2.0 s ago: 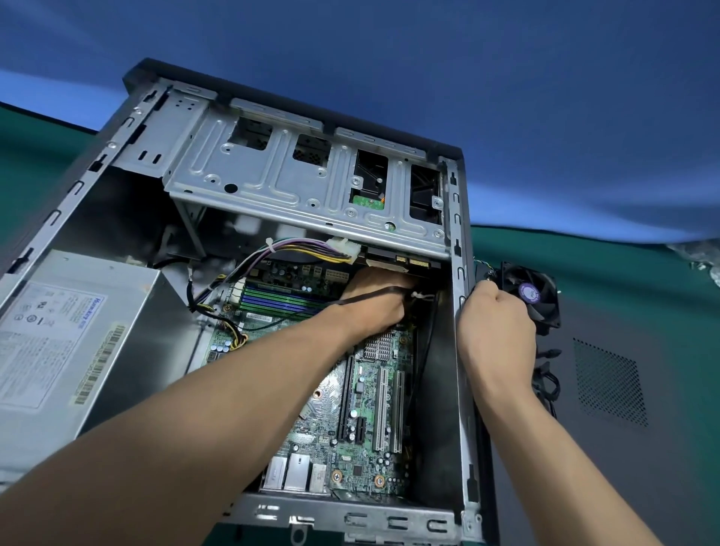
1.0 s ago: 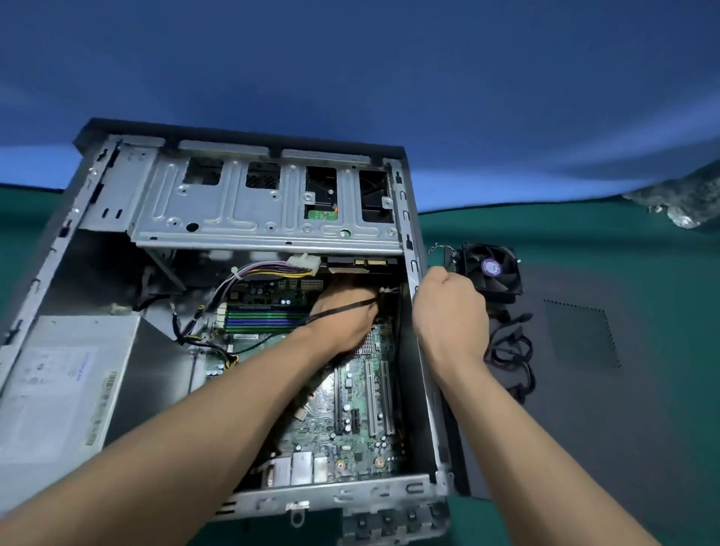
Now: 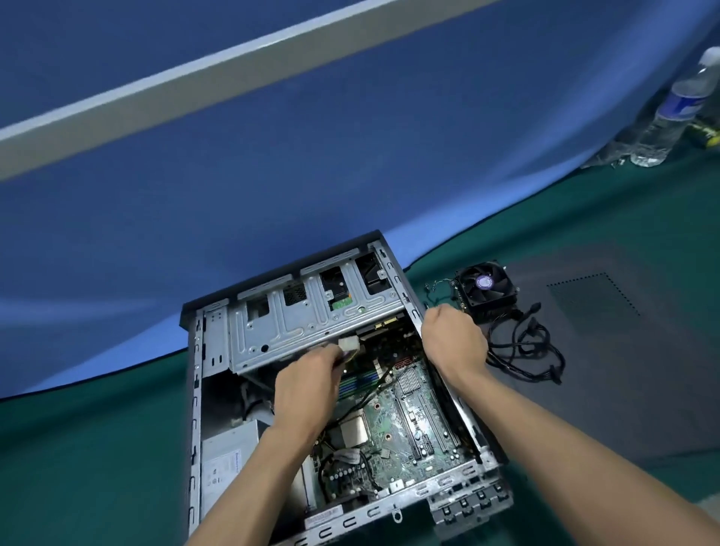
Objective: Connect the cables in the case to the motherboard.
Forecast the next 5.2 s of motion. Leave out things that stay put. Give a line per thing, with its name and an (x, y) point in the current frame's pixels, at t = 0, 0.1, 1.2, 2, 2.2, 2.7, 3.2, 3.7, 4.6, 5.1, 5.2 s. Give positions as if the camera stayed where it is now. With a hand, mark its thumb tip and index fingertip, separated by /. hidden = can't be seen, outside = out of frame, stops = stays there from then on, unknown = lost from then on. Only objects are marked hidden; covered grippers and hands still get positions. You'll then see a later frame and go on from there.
multicolored power cable with white connector: (338, 358) (343, 362) (329, 356) (327, 345) (325, 344) stops
left hand: (340, 355)/(342, 352) (343, 359)/(347, 352) (278, 392)/(285, 394) (276, 407)/(280, 418) (278, 407)/(281, 419) (275, 409)/(280, 415) (274, 410)/(272, 423) (274, 410)/(273, 423) (271, 413)/(272, 423) stops
right hand: (442, 305)/(436, 325) (428, 305)/(429, 304) (359, 356)/(366, 353) (373, 350)/(375, 363) (371, 350)/(377, 363) (374, 350)/(381, 361) (372, 349)/(370, 357) (378, 350)/(386, 358) (369, 347)/(383, 352) stops

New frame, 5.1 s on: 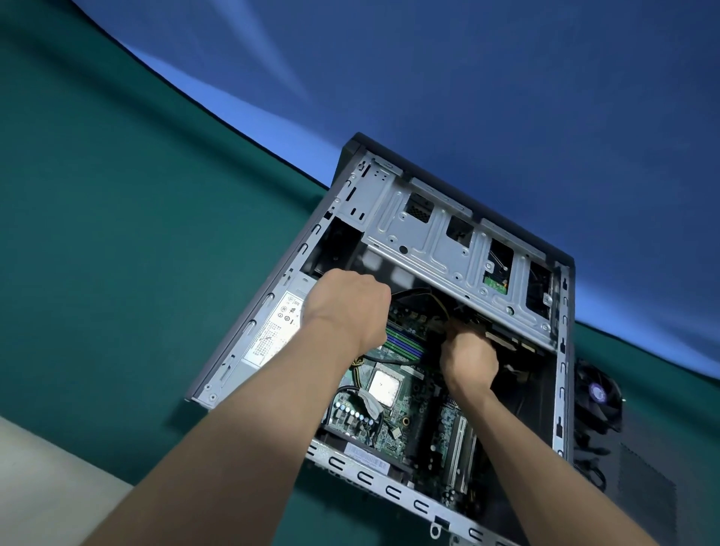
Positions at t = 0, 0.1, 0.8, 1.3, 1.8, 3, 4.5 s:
long black cable: (397, 362) (397, 362) (397, 362) (397, 362) (397, 362) (415, 373) (420, 377)
black fan cable with white tag: (369, 402) (369, 402) (369, 402) (369, 402) (369, 402) (369, 402) (421, 424)
left hand: (359, 310)/(359, 320) (358, 311)/(359, 320) (359, 314)/(359, 321) (358, 311)/(359, 320) (358, 311)/(358, 319) (380, 324)/(384, 323) (404, 443)/(409, 452)
right hand: (458, 340)/(454, 351) (460, 341)/(456, 352) (460, 340)/(460, 357) (439, 332)/(451, 346) (427, 348)/(439, 322) (443, 383)/(440, 382) (451, 409)/(443, 408)

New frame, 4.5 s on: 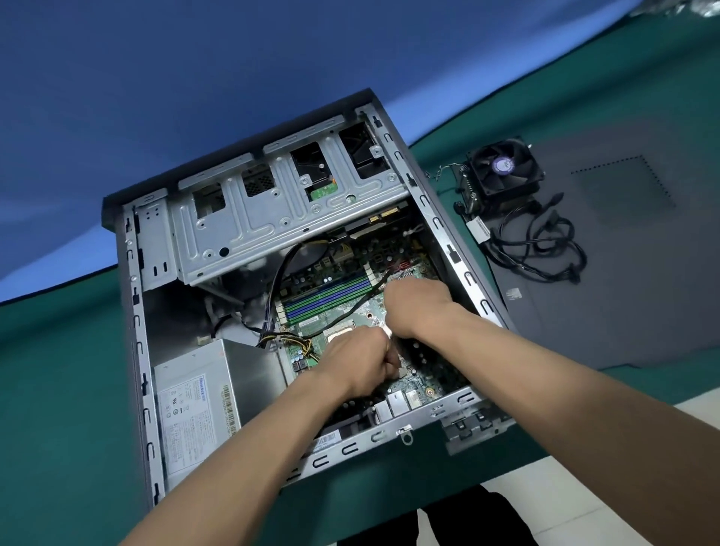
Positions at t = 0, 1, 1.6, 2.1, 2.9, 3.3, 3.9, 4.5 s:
black fan cable with white tag: (388, 341) (401, 348) (401, 348) (401, 342) (401, 342) (401, 343) (395, 350) (365, 382)
left hand: (390, 365)/(402, 366) (392, 372)/(393, 379) (396, 372)/(401, 379) (399, 374)/(405, 375) (395, 370)/(402, 378) (406, 375)/(398, 376) (391, 360)/(380, 367) (356, 379)/(364, 385)
right hand: (398, 308)/(393, 313) (403, 300)/(403, 309) (403, 298)/(403, 306) (397, 299)/(399, 306) (393, 300)/(398, 307) (390, 293)/(392, 308) (387, 306)/(390, 312) (380, 369)/(374, 379)

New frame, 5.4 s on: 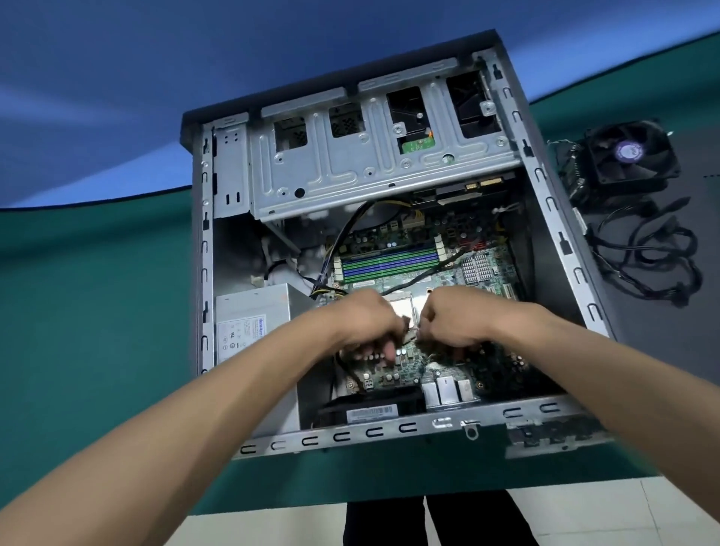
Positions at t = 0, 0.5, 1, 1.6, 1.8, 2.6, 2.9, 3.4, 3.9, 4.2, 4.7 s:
long black cable: (407, 284) (407, 284) (396, 290) (394, 290) (394, 289) (392, 290) (390, 290) stops
black fan cable with white tag: (408, 335) (398, 341) (361, 383) (357, 390) hidden hidden hidden hidden hidden hidden hidden
left hand: (398, 329)/(397, 343) (373, 376)/(364, 381) (375, 373)/(372, 369) (366, 364)/(362, 364) (365, 364)/(365, 363) (371, 366)/(369, 361) (365, 355)/(361, 359) (372, 366)/(354, 365) (375, 376)/(353, 372) (371, 365)/(363, 359) (361, 372)/(365, 367)
right hand: (421, 329)/(421, 341) (406, 317)/(416, 331) (406, 309)/(412, 313) (404, 304)/(410, 317) (404, 306)/(408, 319) (390, 313)/(403, 325) (391, 314)/(403, 326) (392, 309)/(403, 317) (391, 302)/(400, 310) (390, 300)/(398, 306) (390, 296)/(400, 308)

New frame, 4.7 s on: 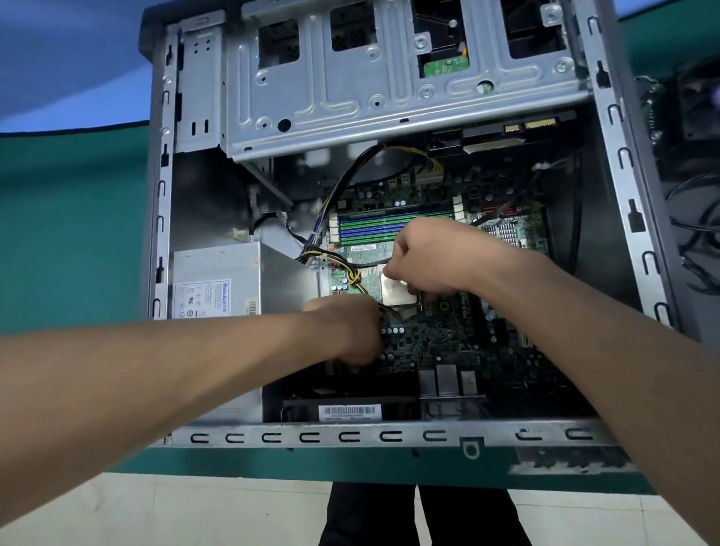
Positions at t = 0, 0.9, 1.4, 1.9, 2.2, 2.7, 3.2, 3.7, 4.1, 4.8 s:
yellow and black power cable: (352, 275) (352, 275) (352, 275) (352, 275) (352, 275) (352, 275) (352, 275) (352, 275) (352, 275) (336, 260)
black fan cable with white tag: hidden hidden hidden (344, 359) (346, 363) hidden hidden hidden hidden (374, 343)
left hand: (350, 349)/(354, 346) (351, 346)/(352, 350) (358, 342)/(358, 342) (347, 351)/(342, 348) (352, 354)/(343, 354) (359, 346)/(355, 350) (370, 344)/(368, 343) (360, 346)/(348, 345) (367, 355)/(358, 351) (364, 337)/(352, 327)
right hand: (391, 266)/(402, 280) (403, 260)/(405, 267) (400, 256)/(405, 269) (400, 261)/(407, 272) (393, 265)/(402, 271) (396, 264)/(399, 275) (390, 260)/(401, 275) (387, 263)/(397, 273) (389, 266)/(400, 278) (406, 275)/(403, 289)

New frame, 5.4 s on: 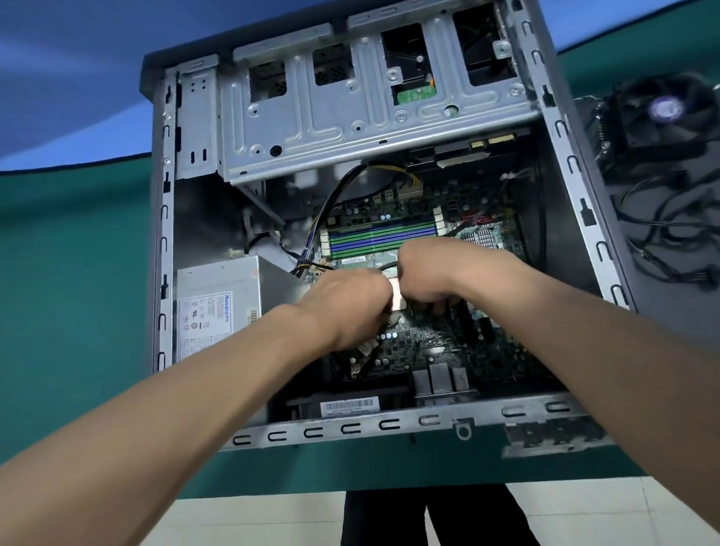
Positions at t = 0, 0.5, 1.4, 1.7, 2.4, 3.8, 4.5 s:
long black cable: (393, 266) (379, 270) (378, 272) (378, 271) (373, 273) stops
yellow and black power cable: (318, 268) (355, 330) (314, 277) (315, 282) stops
left hand: (384, 304)/(375, 308) (360, 316)/(374, 323) (359, 345)/(358, 336) (353, 339)/(353, 337) (352, 335)/(347, 330) (348, 343)/(339, 337) (351, 348)/(360, 361)
right hand: (413, 281)/(414, 296) (395, 287)/(392, 296) (380, 288)/(388, 297) (377, 288)/(388, 297) (377, 284)/(385, 294) stops

